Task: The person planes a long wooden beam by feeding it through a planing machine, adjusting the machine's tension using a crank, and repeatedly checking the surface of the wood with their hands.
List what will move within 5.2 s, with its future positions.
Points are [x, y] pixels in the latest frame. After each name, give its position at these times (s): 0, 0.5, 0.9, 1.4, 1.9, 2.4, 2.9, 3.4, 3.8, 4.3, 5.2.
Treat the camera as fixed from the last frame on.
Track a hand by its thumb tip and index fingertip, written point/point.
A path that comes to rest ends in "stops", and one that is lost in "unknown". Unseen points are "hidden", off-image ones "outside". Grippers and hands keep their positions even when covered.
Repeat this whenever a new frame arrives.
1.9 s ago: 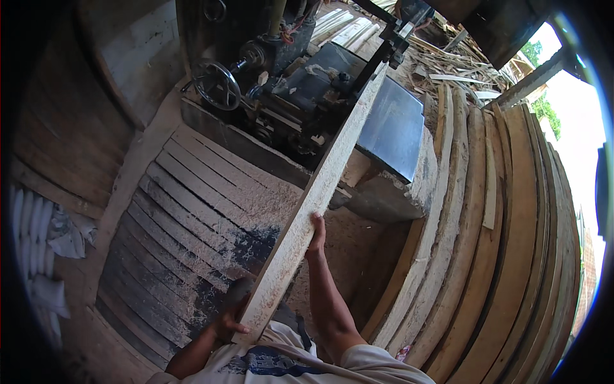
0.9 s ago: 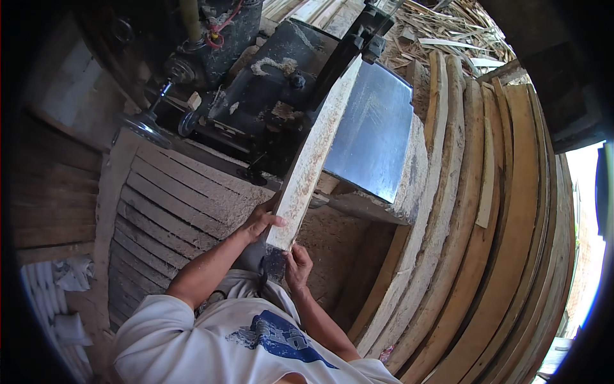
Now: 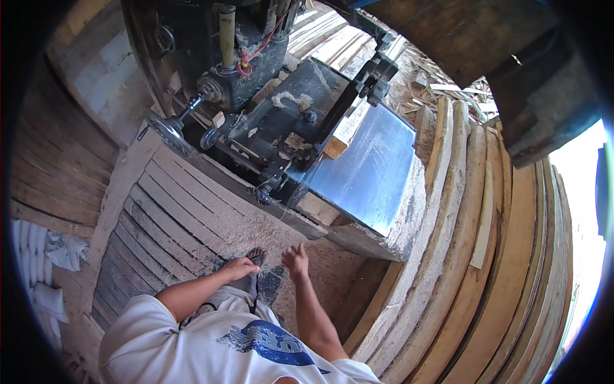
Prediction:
long pale wooden plank: [353, 120] [353, 120] [353, 120] [353, 120] [295, 255] [225, 379] outside outside outside outside outside
left hand: [258, 270]/[254, 270] [260, 302]/[255, 298] [216, 306]/[213, 302] [178, 346]/[177, 346] [171, 352]/[170, 346] outside outside outside unknown
right hand: [292, 245]/[289, 244] [294, 321]/[307, 318] [306, 264]/[321, 260] [333, 219]/[344, 215] [265, 332]/[258, 320] outside outside outside outside outside outside

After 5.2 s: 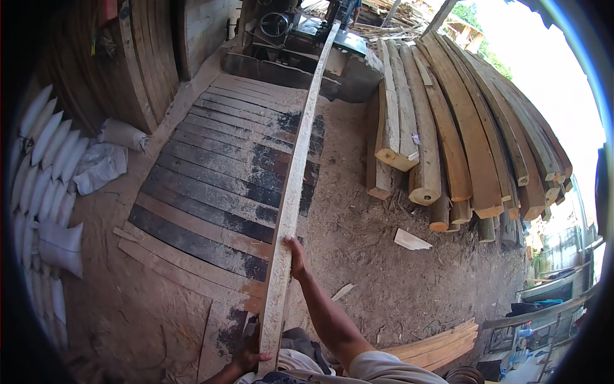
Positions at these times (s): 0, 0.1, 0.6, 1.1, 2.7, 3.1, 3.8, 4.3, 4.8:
long pale wooden plank: [298, 168] [300, 161] [311, 114] [318, 87] [328, 48] [332, 41] [331, 39] [334, 38] [337, 31]
left hand: [269, 359]/[261, 324] [271, 348]/[264, 314] [284, 273]/[275, 247] [300, 191]/[292, 180] [321, 70]/[315, 76] [324, 60]/[320, 65] [326, 42]/[326, 48] [322, 60]/[320, 67] [299, 77]/[292, 82]
right hand: [289, 238]/[281, 237] [292, 227]/[283, 229] [303, 170]/[295, 174] [313, 126]/[305, 133] [329, 55]/[324, 60] [331, 48]/[329, 52] [329, 51]/[331, 52] [330, 41]/[334, 43] [335, 96]/[338, 101]

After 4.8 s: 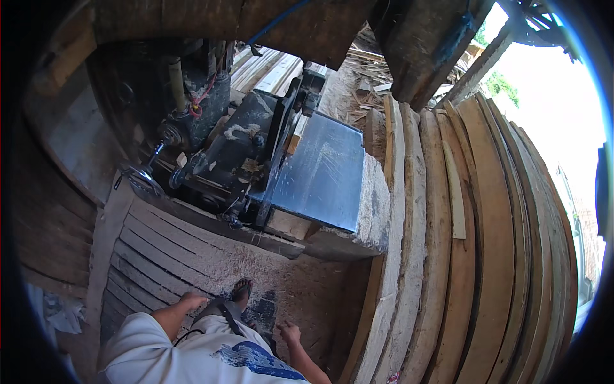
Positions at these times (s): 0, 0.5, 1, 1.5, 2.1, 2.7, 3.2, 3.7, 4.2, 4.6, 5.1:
long pale wooden plank: [300, 127] [300, 127] [300, 127] [303, 272] [257, 359] outside outside outside outside outside outside
left hand: [209, 301]/[202, 301] [224, 342]/[219, 338] [183, 377]/[182, 377] outside outside outside unknown
right hand: [277, 324]/[286, 321] [286, 290]/[299, 284] [305, 238]/[336, 231] [288, 360]/[304, 357] outside unknown

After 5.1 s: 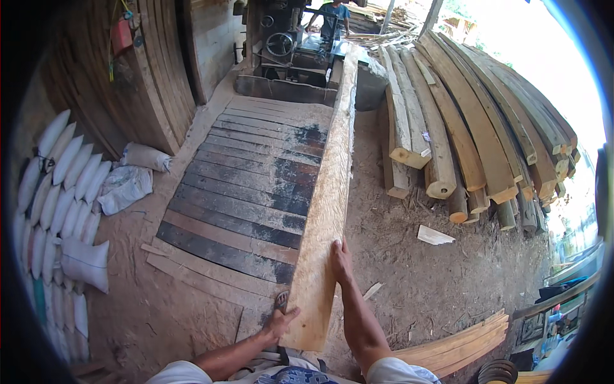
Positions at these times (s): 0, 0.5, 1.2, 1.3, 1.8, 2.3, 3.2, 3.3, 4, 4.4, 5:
long pale wooden plank: [332, 182] outside [265, 334] [262, 295] [307, 118] [323, 44] [330, 23] [330, 24] [335, 21] [338, 15] [338, 15]
left hand: [297, 311]/[300, 314] outside [272, 380]/[268, 376] [273, 374]/[269, 373] [282, 318]/[279, 318] [303, 222]/[298, 231] [327, 107]/[323, 114] [329, 99]/[325, 105] [333, 66]/[326, 73] [313, 88]/[307, 92] [322, 75]/[316, 79]
right hand: [335, 243]/[340, 237] [304, 340]/[312, 329] [303, 317]/[311, 307] [304, 307]/[312, 299] [314, 246]/[321, 242] [326, 173]/[332, 175] [338, 90]/[340, 93] [339, 85]/[341, 87] [341, 72]/[343, 74] [341, 66]/[342, 66] [347, 117]/[348, 123]

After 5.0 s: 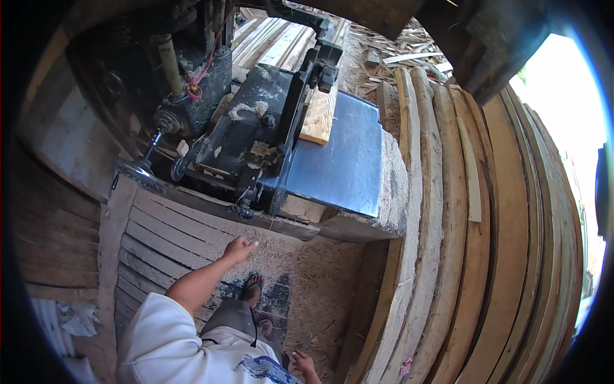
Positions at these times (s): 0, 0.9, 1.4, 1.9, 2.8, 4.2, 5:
long pale wooden plank: [322, 104] [328, 283] [309, 215] [314, 207] [324, 221] [324, 221] [324, 283]
small metal adjustment crank wheel: [244, 211] [244, 211] [244, 211] [229, 204] [219, 200] [227, 202] [223, 207]
left hand: [257, 244]/[245, 248] [258, 278]/[252, 273] [260, 175]/[255, 182] [245, 205]/[237, 202] [237, 206]/[231, 198] [228, 179]/[221, 181] [232, 360]/[227, 352]
right hand: [292, 354]/[295, 351] outside [314, 350]/[318, 346] [295, 339]/[292, 337] [246, 201]/[247, 212] [223, 203]/[235, 207] [327, 288]/[329, 294]

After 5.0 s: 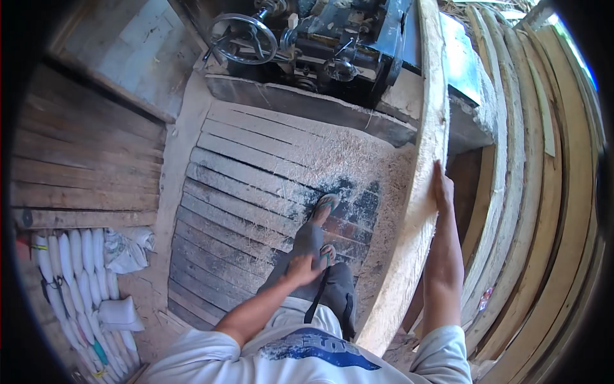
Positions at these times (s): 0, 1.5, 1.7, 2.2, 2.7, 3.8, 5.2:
long pale wooden plank: [429, 168] [317, 301] [320, 282] [349, 203] [360, 157] [381, 45] [425, 34]
left hand: [320, 269]/[313, 259] [294, 360]/[293, 348] [296, 344]/[295, 330] [324, 242]/[324, 240] [318, 257]/[316, 258] [357, 76]/[359, 96] [340, 76]/[333, 81]
right hand: [439, 163]/[434, 180] [288, 383]/[291, 381] [291, 376]/[296, 373] [293, 363]/[298, 360] [335, 271]/[350, 263] [392, 103]/[394, 103] [440, 126]/[447, 124]

